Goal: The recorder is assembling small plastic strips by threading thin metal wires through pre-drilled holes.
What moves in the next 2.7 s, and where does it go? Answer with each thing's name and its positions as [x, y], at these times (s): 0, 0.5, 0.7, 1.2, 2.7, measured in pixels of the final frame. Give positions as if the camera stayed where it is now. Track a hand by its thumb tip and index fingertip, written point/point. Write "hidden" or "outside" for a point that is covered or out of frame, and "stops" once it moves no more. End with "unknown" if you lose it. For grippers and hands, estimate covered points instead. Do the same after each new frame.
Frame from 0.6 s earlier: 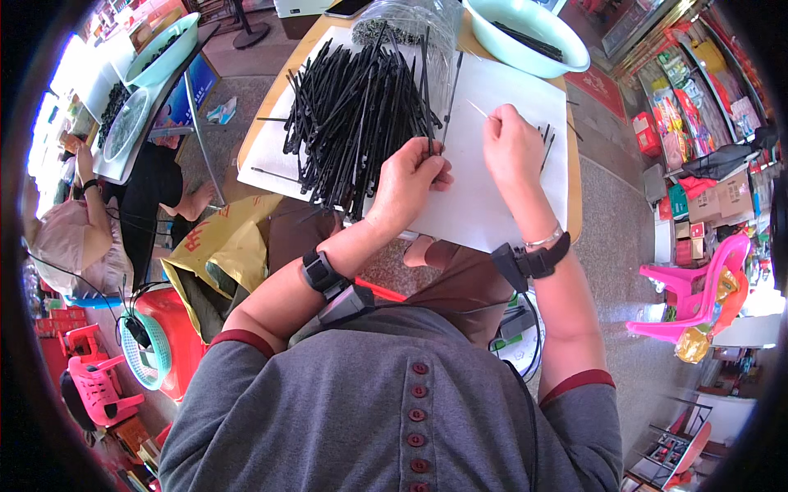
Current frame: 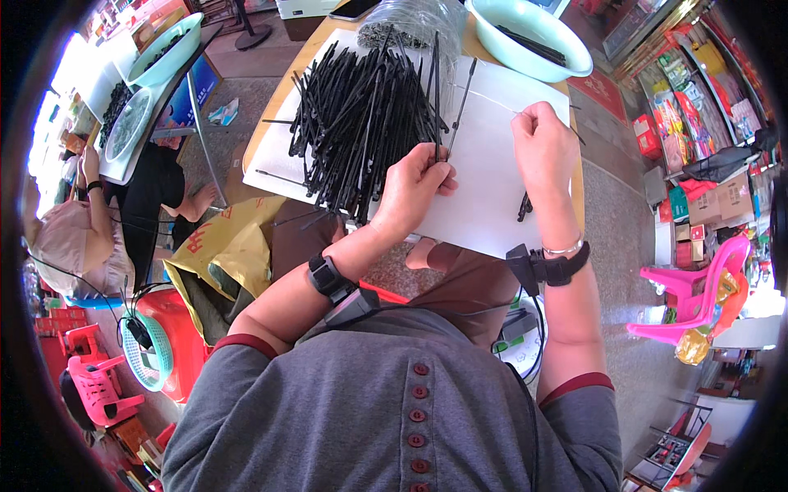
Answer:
thin metal wire: [508, 111] [521, 156] [530, 157] [526, 142] [516, 184]
right hand: [521, 117]/[526, 122] [539, 163]/[544, 168] [554, 169]/[557, 173] [542, 145]/[544, 143] [523, 165]/[523, 167]

